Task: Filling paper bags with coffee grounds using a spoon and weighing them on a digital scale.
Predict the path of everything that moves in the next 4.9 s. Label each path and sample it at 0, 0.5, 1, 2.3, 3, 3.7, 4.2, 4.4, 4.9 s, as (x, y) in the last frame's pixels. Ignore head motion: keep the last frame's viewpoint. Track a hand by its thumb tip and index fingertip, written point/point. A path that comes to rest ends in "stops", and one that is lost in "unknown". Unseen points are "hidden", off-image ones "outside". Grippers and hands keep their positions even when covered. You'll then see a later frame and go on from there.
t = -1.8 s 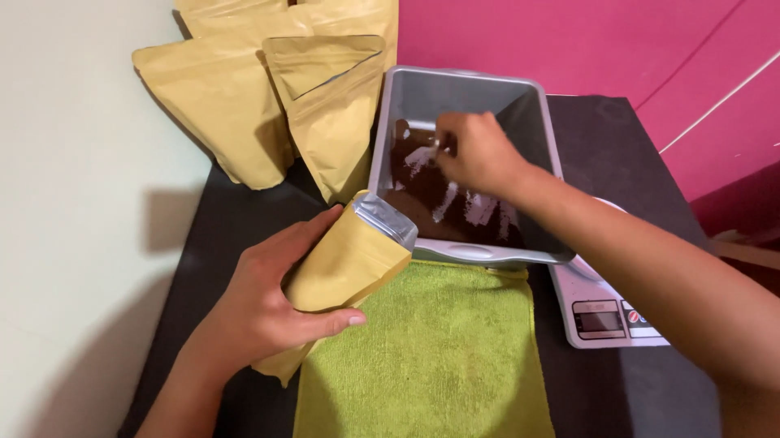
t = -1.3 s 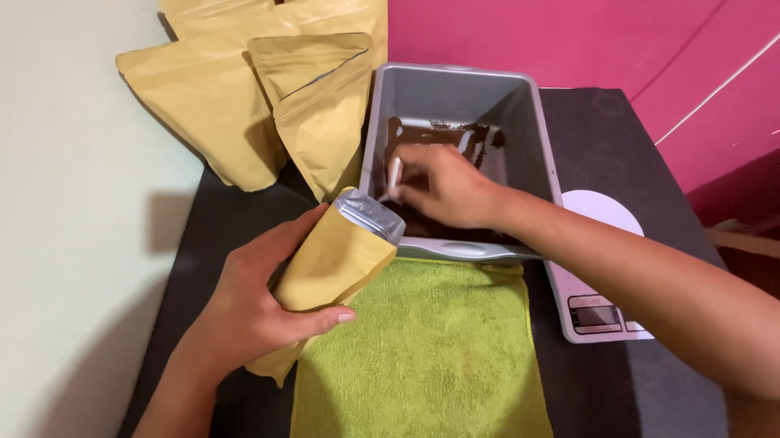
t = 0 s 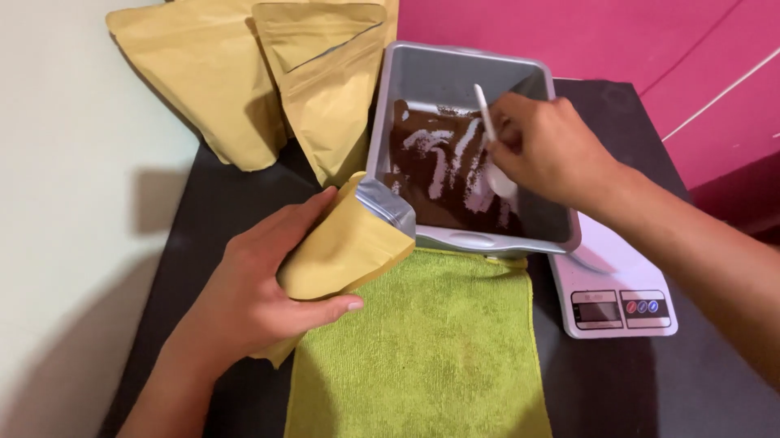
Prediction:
foil-lined kraft paper pouch: (341, 253) (331, 229) (334, 226) (341, 234) (334, 226) (342, 225) (347, 224) (346, 224) (340, 224)
white plastic spoon: (491, 140) (488, 182) (429, 172) (374, 143) (456, 103) (416, 166) (454, 115) (433, 92) (418, 62)
left hand: (357, 309)/(333, 193) (353, 273)/(306, 169) (357, 270)/(307, 164) (380, 273)/(296, 171) (369, 265)/(286, 164) (376, 267)/(295, 163) (380, 272)/(300, 167) (379, 272)/(299, 167) (374, 267)/(288, 162)
right hand: (495, 145)/(494, 135) (485, 188)/(496, 187) (418, 186)/(421, 188) (365, 166)/(368, 149) (456, 106)/(461, 100) (411, 179)/(413, 173) (462, 107)/(462, 110) (441, 82)/(441, 84) (427, 57)/(428, 47)

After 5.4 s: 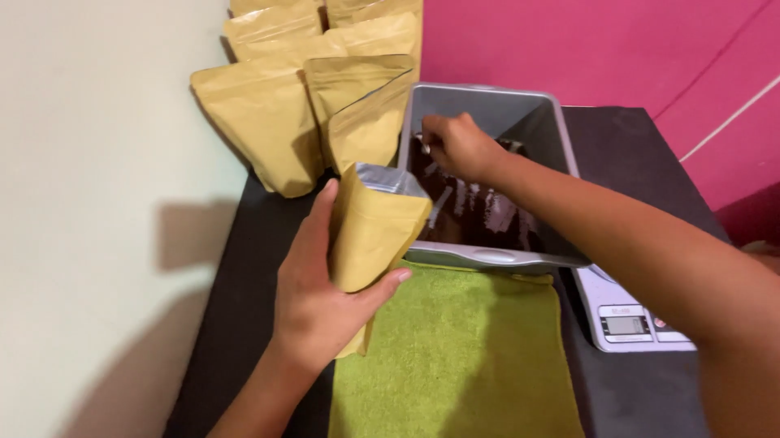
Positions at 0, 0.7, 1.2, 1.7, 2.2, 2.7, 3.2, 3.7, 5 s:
white plastic spoon: (425, 146) (439, 167) (434, 129) (427, 158) (478, 170) (467, 205) (439, 192) (465, 167) (478, 133)
left hand: (402, 274)/(328, 185) (400, 268)/(322, 180) (398, 269)/(325, 182) (401, 271)/(332, 184) (401, 271)/(332, 184) (403, 272)/(333, 185) (403, 275)/(331, 186) (404, 288)/(342, 189) (406, 290)/(343, 192)
right hand: (442, 145)/(432, 147) (447, 167)/(441, 166) (444, 124)/(441, 130) (439, 162)/(413, 152) (486, 171)/(485, 181) (462, 213)/(471, 214) (436, 206)/(439, 201) (467, 163)/(469, 161) (486, 122)/(483, 131)

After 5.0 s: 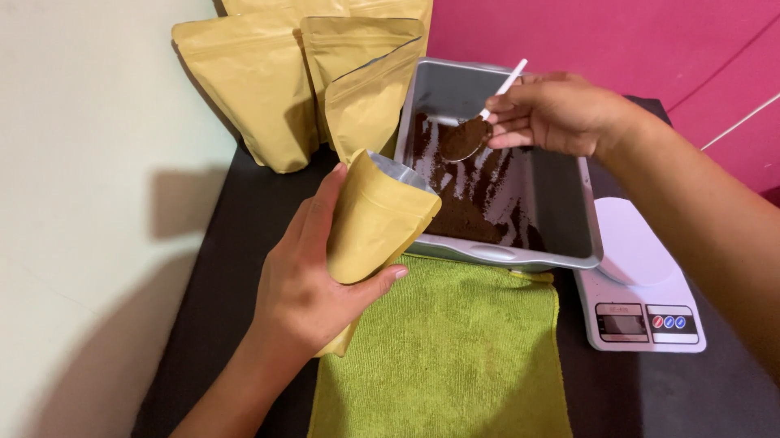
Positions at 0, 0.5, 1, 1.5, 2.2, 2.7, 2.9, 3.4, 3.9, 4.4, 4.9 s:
white plastic spoon: (486, 113) (392, 137) (427, 121) (483, 160) (454, 133) (458, 152) (449, 132) (499, 167) (477, 197) (436, 160) (454, 156)
right hand: (496, 101)/(492, 111) (384, 164)/(393, 153) (426, 118)/(440, 112) (488, 162)/(484, 158) (463, 143)/(466, 146) (463, 155)/(460, 154) (476, 147)/(459, 150) (503, 169)/(507, 167) (476, 206)/(480, 202) (431, 189)/(430, 185) (457, 157)/(452, 155)

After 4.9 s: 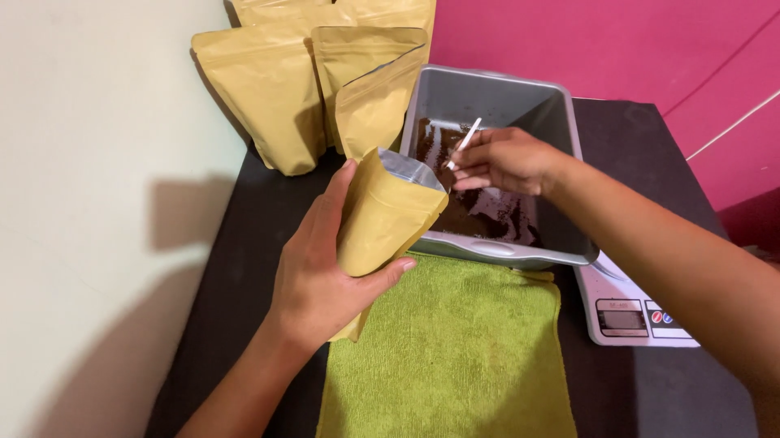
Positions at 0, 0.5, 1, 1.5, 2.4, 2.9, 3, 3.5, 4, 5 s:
white plastic spoon: (456, 158) (485, 130) (484, 141) (482, 146) (410, 140) (481, 80) (493, 89) (487, 170) (487, 187) (483, 131)
right hand: (459, 158)/(454, 157) (490, 125)/(492, 123) (489, 135)/(495, 132) (486, 142)/(490, 139) (407, 161)/(401, 142) (499, 65)/(508, 72) (503, 86)/(503, 84) (495, 172)/(489, 166) (530, 190)/(517, 191) (518, 143)/(516, 144)

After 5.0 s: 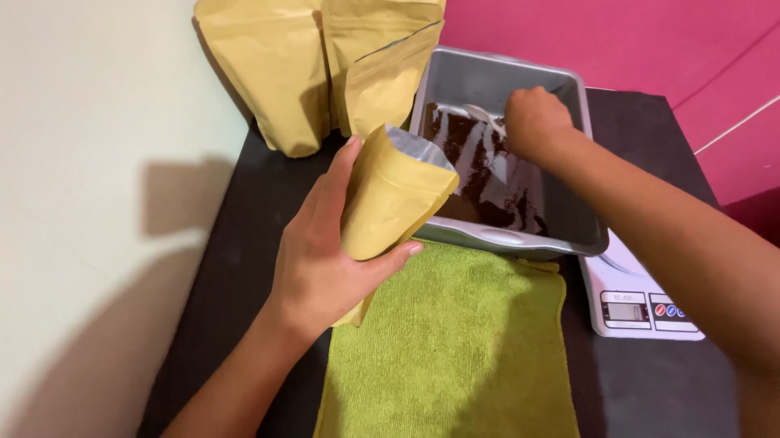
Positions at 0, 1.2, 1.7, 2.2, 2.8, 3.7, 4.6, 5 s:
white plastic spoon: (490, 120) (482, 117) (464, 113) (449, 109) (484, 126) (476, 119) (500, 162) (480, 212)
right hand: (525, 135)/(522, 135) (502, 163)/(500, 163) (479, 191)/(485, 199) (482, 117)/(477, 132) (504, 132)/(518, 140) (517, 134)/(502, 142) (543, 169)/(530, 169) (509, 217)/(499, 217)

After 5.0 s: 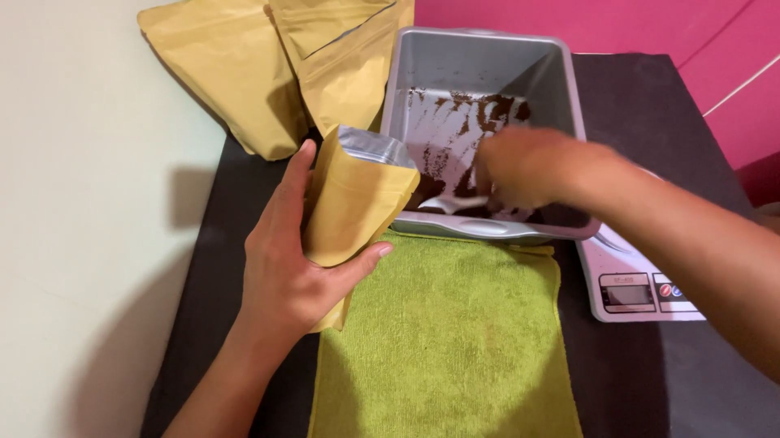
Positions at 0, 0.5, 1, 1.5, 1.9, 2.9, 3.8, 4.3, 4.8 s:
foil-lined kraft paper pouch: (353, 208) (354, 207) (354, 207) (357, 206) (358, 207) (337, 216) (684, 207) outside outside
white plastic spoon: (466, 202) (447, 204) (447, 180) (483, 123) (417, 123) (508, 125) (733, 91) outside hidden
left hand: (387, 249)/(304, 147) (387, 250)/(302, 147) (388, 251)/(302, 149) (389, 253)/(304, 146) (391, 251)/(310, 145) (379, 247)/(300, 137) (728, 276)/(667, 68) outside/(767, 73) outside/(745, 67)
right hand: (496, 206)/(487, 206) (459, 206)/(464, 214) (466, 168)/(454, 170) (510, 106)/(495, 110) (431, 102)/(427, 104) (551, 117)/(545, 127) (741, 113)/(733, 116) outside (778, 141)/outside

